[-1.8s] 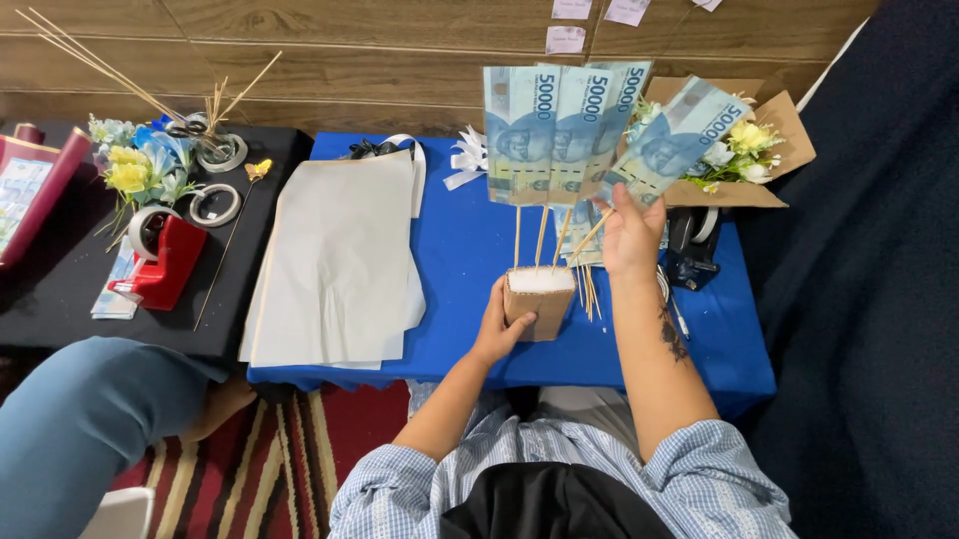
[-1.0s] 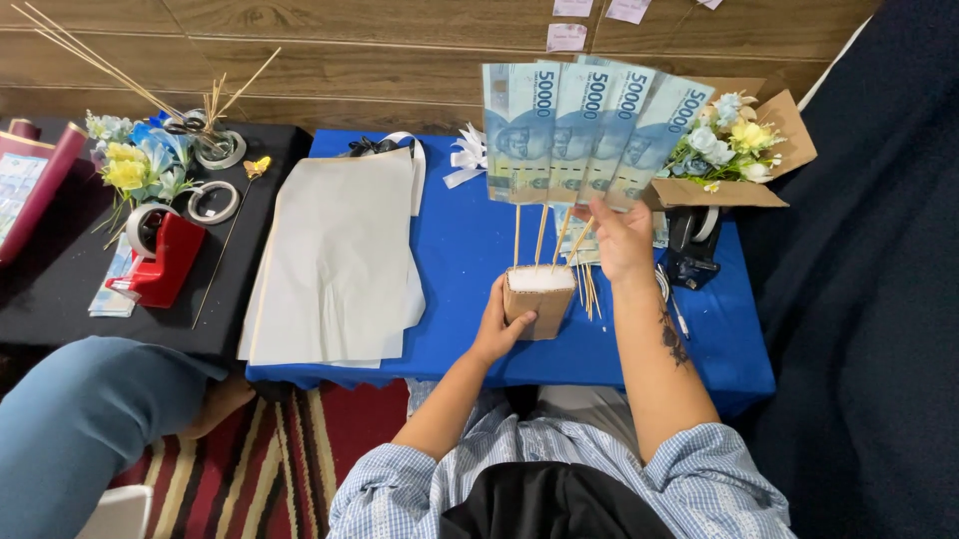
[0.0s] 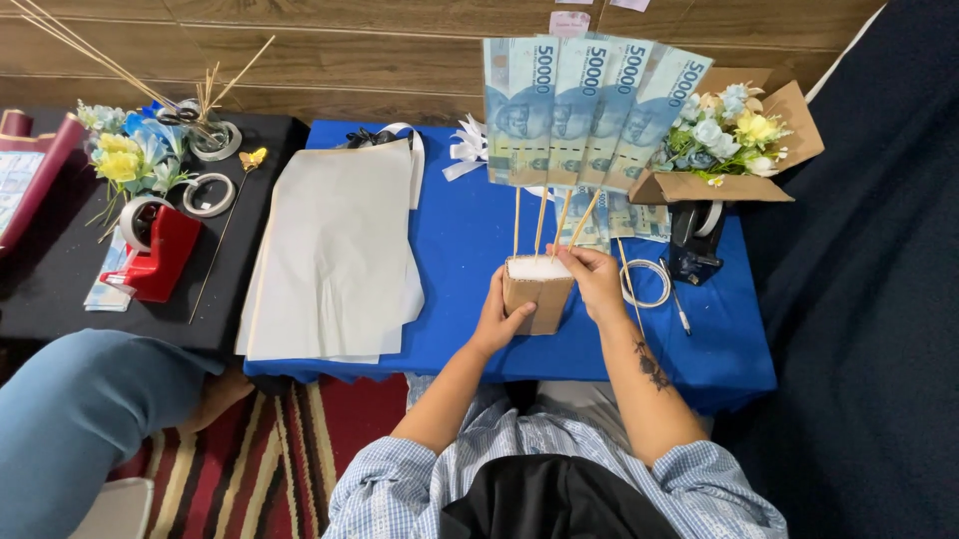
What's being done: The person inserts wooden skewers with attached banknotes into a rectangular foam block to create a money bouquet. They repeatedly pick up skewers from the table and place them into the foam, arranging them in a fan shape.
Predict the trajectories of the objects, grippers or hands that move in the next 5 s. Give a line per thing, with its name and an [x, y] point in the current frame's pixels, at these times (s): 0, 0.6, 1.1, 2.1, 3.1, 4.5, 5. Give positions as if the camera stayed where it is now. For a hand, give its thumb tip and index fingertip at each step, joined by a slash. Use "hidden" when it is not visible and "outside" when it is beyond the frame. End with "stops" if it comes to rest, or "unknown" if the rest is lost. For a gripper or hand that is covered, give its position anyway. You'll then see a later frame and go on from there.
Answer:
blue banknote on a skewer: [518, 136] [532, 130] [521, 135] [521, 139] [518, 167] [515, 147] [515, 147]
blue banknote on a skewer: [568, 136] [579, 131] [570, 137] [571, 141] [572, 171] [565, 150] [565, 150]
blue banknote on a skewer: [605, 136] [615, 132] [607, 138] [609, 141] [618, 164] [606, 149] [606, 149]
blue banknote on a skewer: [640, 141] [650, 137] [643, 141] [645, 146] [657, 170] [645, 153] [645, 153]
blue banknote on a skewer: [616, 222] [616, 222] [616, 222] [616, 222] [618, 231] [740, 116] [722, 84]
left hand: [537, 302]/[513, 262] [509, 266]/[513, 246] [539, 288]/[520, 250] [546, 302]/[527, 259] [538, 326]/[514, 295] stops
right hand: [553, 248]/[553, 244] [538, 298]/[555, 251] [537, 303]/[564, 247] [534, 304]/[556, 259] [630, 298]/[631, 296] [604, 219]/[612, 219] [588, 223]/[596, 220]

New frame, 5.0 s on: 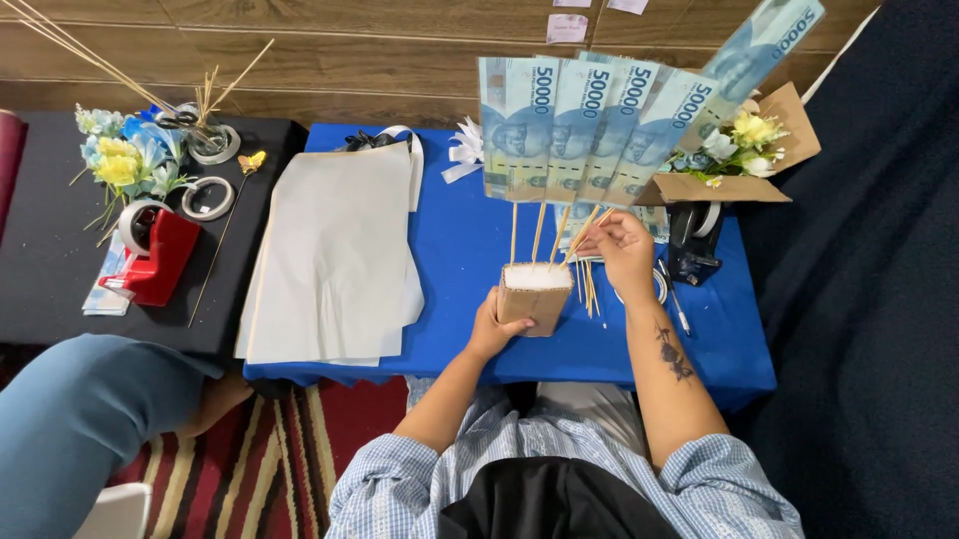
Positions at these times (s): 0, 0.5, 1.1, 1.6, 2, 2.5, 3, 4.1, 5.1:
blue banknote on a skewer: [515, 151] [515, 151] [515, 151] [515, 151] [517, 156] [515, 151] [527, 144] [540, 115] [508, 103]
blue banknote on a skewer: [722, 87] [694, 65] [736, 107] [595, 215] [579, 225] stops
right hand: [589, 225]/[597, 222] [580, 228]/[587, 221] [624, 217]/[628, 211] [617, 281]/[625, 273] [522, 272]/[521, 269] [502, 267]/[510, 268] [506, 259]/[510, 262] stops

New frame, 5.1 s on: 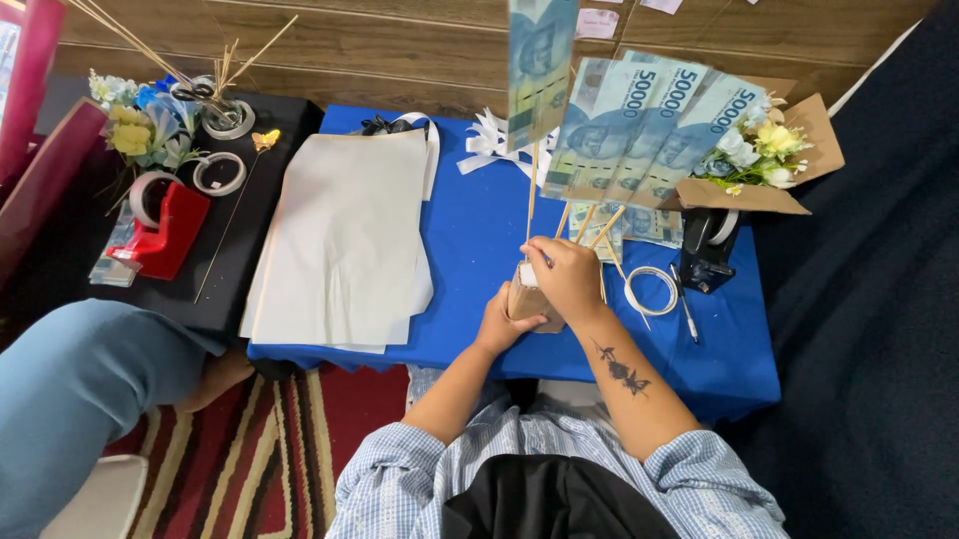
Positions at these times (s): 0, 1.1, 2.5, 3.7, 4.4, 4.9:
blue banknote on a skewer: [538, 93] [500, 107] [502, 137] [506, 150] stops
blue banknote on a skewer: [586, 151] [586, 151] [586, 151] [586, 151] [603, 132] [603, 106]
right hand: [526, 248]/[527, 248] [516, 256]/[520, 249] [517, 250]/[521, 248] [525, 263]/[533, 257] [545, 240]/[554, 247] [540, 227]/[549, 230]

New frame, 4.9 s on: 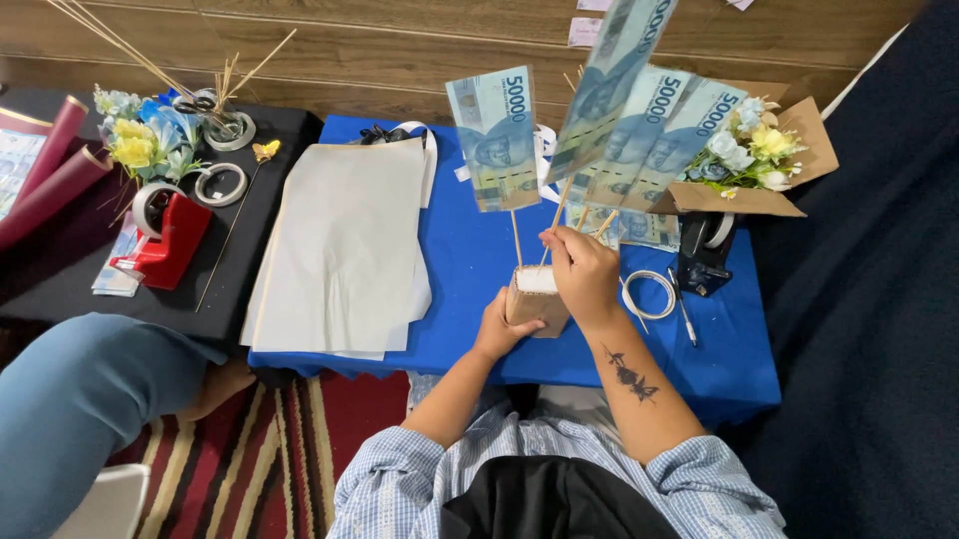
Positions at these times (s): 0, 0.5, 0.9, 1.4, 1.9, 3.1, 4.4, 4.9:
blue banknote on a skewer: [593, 114] [559, 107] [545, 108] [552, 116] [546, 133] [557, 157] stops
blue banknote on a skewer: [623, 154] [623, 154] [623, 154] [623, 154] [623, 154] [623, 154] [616, 160] [684, 126]
right hand: [536, 233]/[545, 236] [529, 232]/[540, 233] [530, 233]/[540, 238] [533, 241]/[542, 248] [531, 249]/[541, 257] [528, 265]/[542, 265] [555, 257]/[566, 263] [585, 225]/[581, 242]

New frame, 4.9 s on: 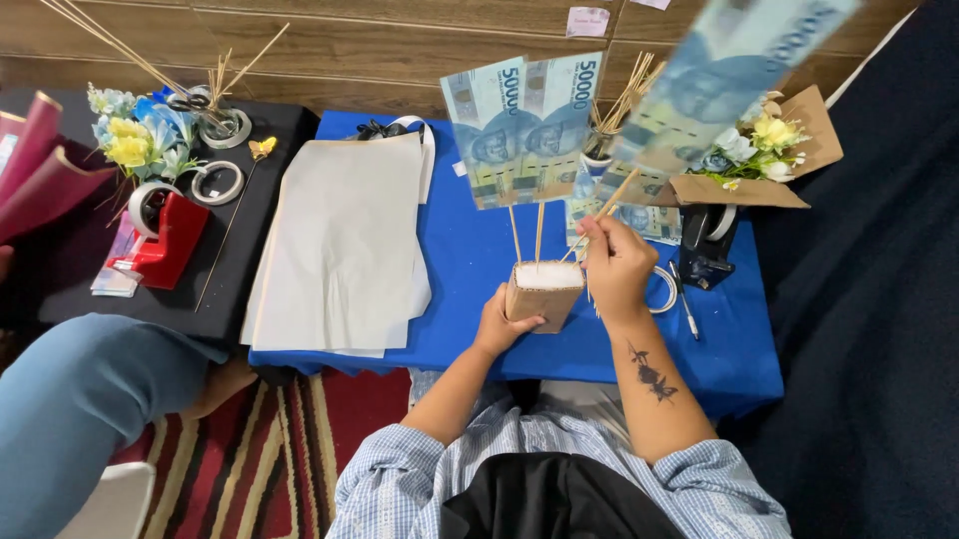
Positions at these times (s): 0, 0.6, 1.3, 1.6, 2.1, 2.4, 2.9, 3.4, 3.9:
blue banknote on a skewer: [682, 117] [628, 106] [611, 100] [603, 108] [597, 128] [605, 140] [598, 143] [597, 149] [603, 151]
right hand: [583, 219]/[580, 236] [563, 221]/[564, 230] [557, 221]/[561, 231] [551, 227]/[559, 238] [550, 243]/[561, 252] [550, 246]/[563, 257] [550, 247]/[560, 258] [550, 249]/[559, 263] [546, 256]/[559, 253]

